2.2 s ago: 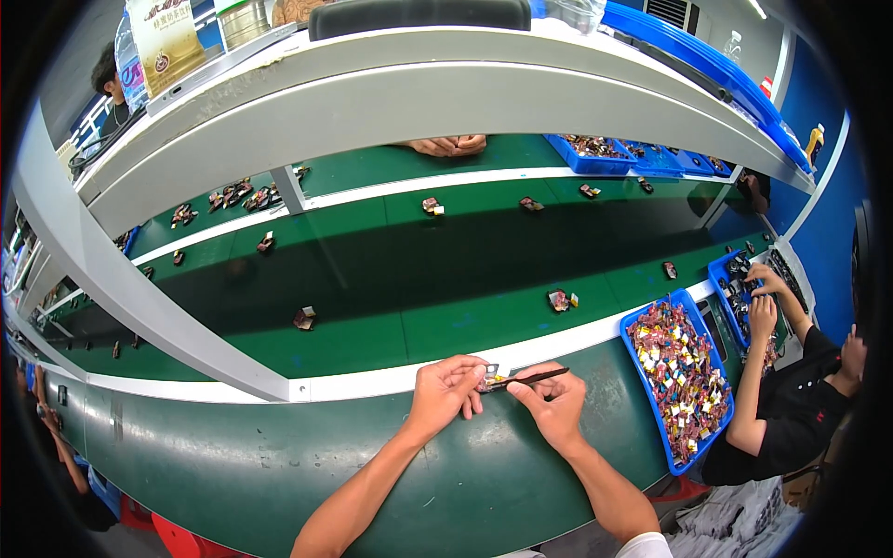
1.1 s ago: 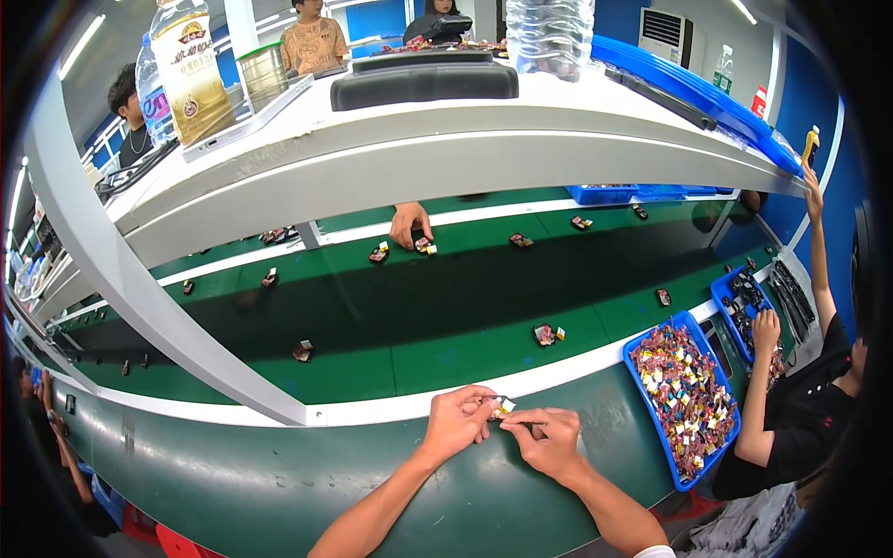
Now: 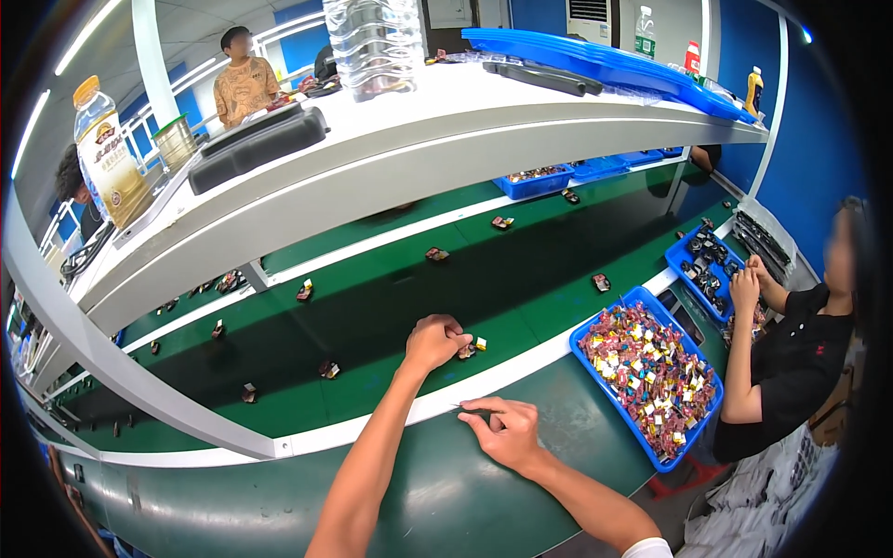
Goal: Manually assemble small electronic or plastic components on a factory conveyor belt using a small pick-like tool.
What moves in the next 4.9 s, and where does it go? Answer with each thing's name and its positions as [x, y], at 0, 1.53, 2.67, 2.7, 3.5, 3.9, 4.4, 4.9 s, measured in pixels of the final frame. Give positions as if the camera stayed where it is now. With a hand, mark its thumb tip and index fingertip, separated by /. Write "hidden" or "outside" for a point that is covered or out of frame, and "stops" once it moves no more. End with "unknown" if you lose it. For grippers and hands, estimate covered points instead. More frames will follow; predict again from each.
black tweezers: [477, 410] [497, 394] [497, 396] [497, 396] [500, 392] [502, 390] [498, 401] [496, 408]
small black electronic module: [467, 347] [433, 404] [433, 403] [432, 403] [434, 408] [441, 405] stops
left hand: [462, 335]/[455, 330] [448, 395]/[447, 395] [450, 395]/[447, 396] [450, 395]/[448, 395] [451, 399]/[449, 396] [444, 404]/[448, 392] stops
right hand: [466, 414]/[470, 406] [478, 404]/[484, 394] [478, 406]/[485, 397] [478, 405]/[485, 397] [483, 405]/[486, 397] [483, 400]/[486, 395] [475, 410]/[481, 402] [471, 414]/[476, 412]

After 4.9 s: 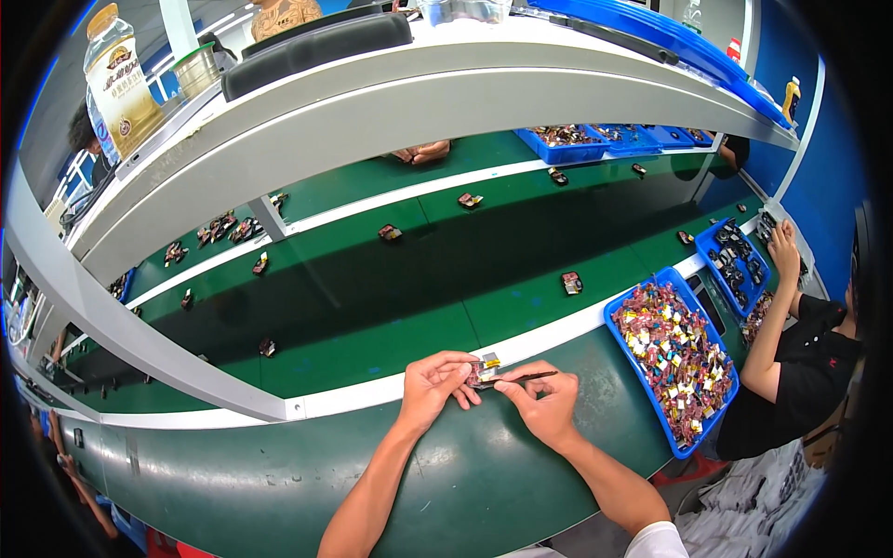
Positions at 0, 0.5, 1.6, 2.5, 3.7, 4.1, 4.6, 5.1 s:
black tweezers: [527, 377] [526, 377] [518, 398] [508, 387] [510, 385] [533, 363] [528, 367] [525, 367]
small black electronic module: [484, 371] [485, 372] [486, 374] [476, 366] [348, 321] stops
small black electronic module: [571, 283] [571, 283] [571, 283] [571, 283] [518, 315] [487, 364] stops
left hand: [468, 366]/[476, 360] [472, 370]/[478, 360] [478, 372]/[481, 362] [469, 363]/[466, 355] [495, 311]/[490, 310] [466, 357]/[469, 356] [472, 366]/[473, 362] [478, 369]/[479, 365]
right hand: [501, 382]/[507, 380] [501, 381]/[507, 378] [498, 392]/[498, 391] [494, 385]/[498, 382] [497, 386]/[505, 380] [509, 369]/[516, 361] [506, 375]/[514, 366] [503, 375]/[509, 368]

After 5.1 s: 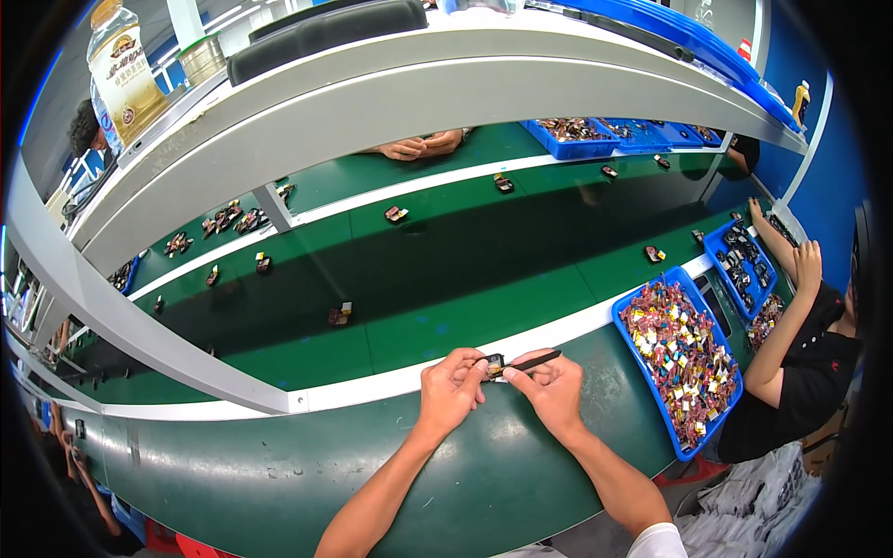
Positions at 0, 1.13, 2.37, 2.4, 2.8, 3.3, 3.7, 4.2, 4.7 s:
black tweezers: [530, 363] [536, 364] [533, 374] [533, 374] [532, 374] [531, 371] [528, 373] [525, 389] [517, 401]
right hand: [508, 370]/[515, 363] [514, 371]/[519, 363] [508, 373]/[514, 370] [508, 373]/[514, 370] [507, 375]/[513, 368] [508, 373]/[513, 369] [507, 377]/[513, 371] [503, 385]/[506, 385] [501, 391]/[497, 394]

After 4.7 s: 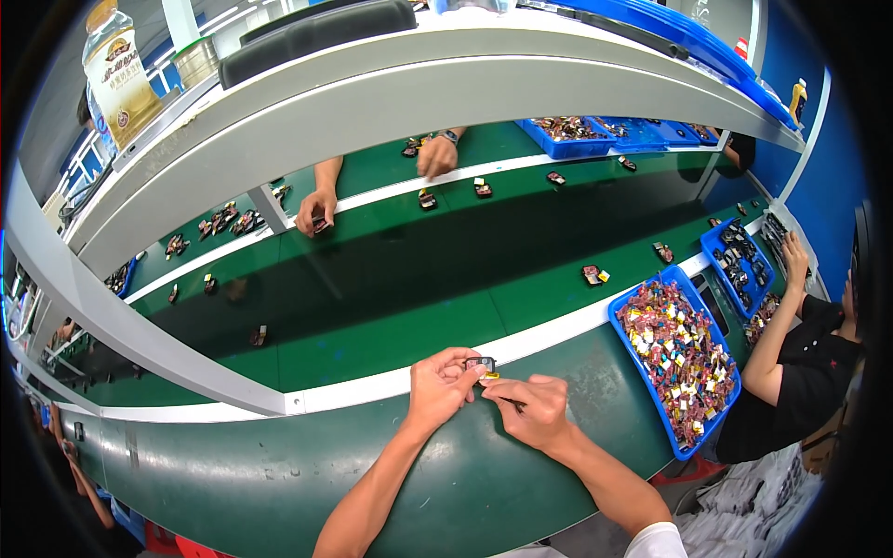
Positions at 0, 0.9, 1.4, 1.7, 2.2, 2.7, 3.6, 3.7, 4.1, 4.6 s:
small black electronic module: [481, 370] [504, 371] [504, 371] [501, 372] [486, 377] [480, 380] [384, 322] stops
small black electronic module: [594, 275] [594, 275] [594, 275] [594, 275] [594, 275] [594, 275] [594, 275] [594, 275] [566, 291] [526, 337]
left hand: [481, 367]/[480, 358] [479, 370]/[481, 349] [482, 372]/[481, 348] [478, 370]/[481, 348] [478, 364]/[480, 356] [476, 360]/[479, 357] [474, 280]/[475, 280] [497, 280]/[498, 280] [516, 288]/[511, 288] [469, 320]/[472, 316]
right hand: [496, 390]/[492, 393] [497, 382]/[502, 381] stops

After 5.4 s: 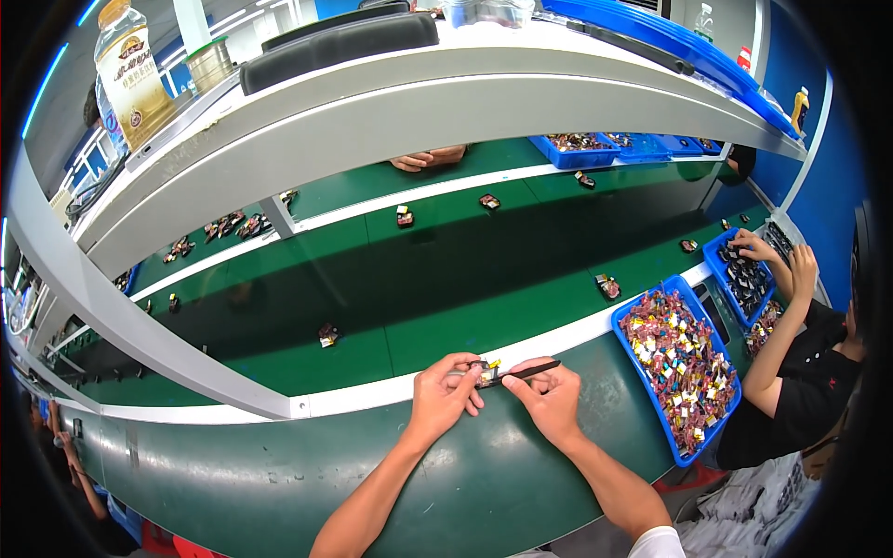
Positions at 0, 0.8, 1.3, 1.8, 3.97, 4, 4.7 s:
black tweezers: [529, 371] [533, 368] [533, 370] [534, 379] [527, 388] [527, 388] [514, 410]
right hand: [509, 379]/[516, 371] [512, 378]/[514, 372] [512, 379]/[516, 371] [508, 381]/[514, 376] [505, 390]/[511, 386] [505, 391]/[511, 387] [503, 400]/[499, 400]

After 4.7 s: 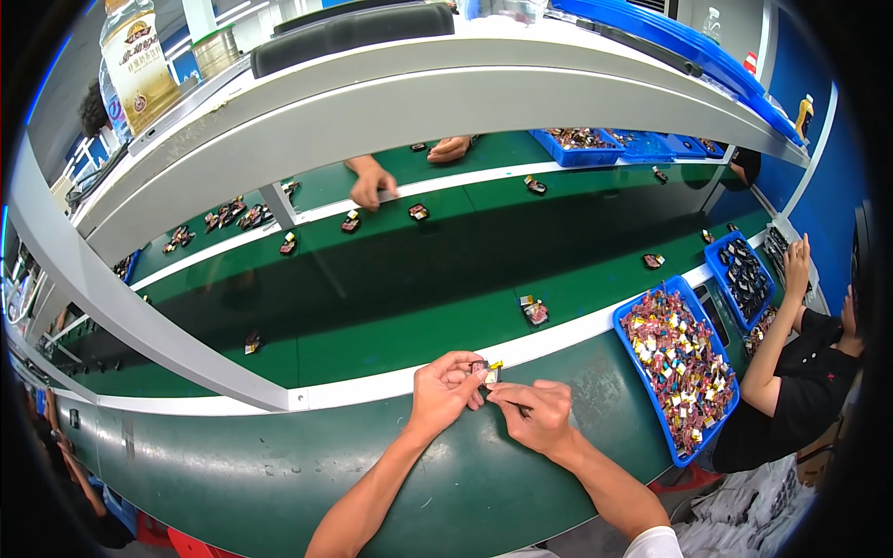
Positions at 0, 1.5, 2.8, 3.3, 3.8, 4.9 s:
black tweezers: [513, 405] [518, 378] [533, 362] stops
small black electronic module: [484, 374] [377, 311] [347, 326] stops
small black electronic module: [534, 311] [534, 311] [499, 354] [489, 365] [495, 368] [498, 375]
left hand: [484, 372]/[483, 361] [363, 305]/[351, 303] [460, 344]/[459, 346] [476, 358]/[476, 361] [482, 363]/[481, 361] [482, 364]/[486, 366]
right hand: [502, 395]/[499, 394] [505, 378]/[512, 372] [514, 367]/[521, 360] [508, 375]/[515, 367] stops

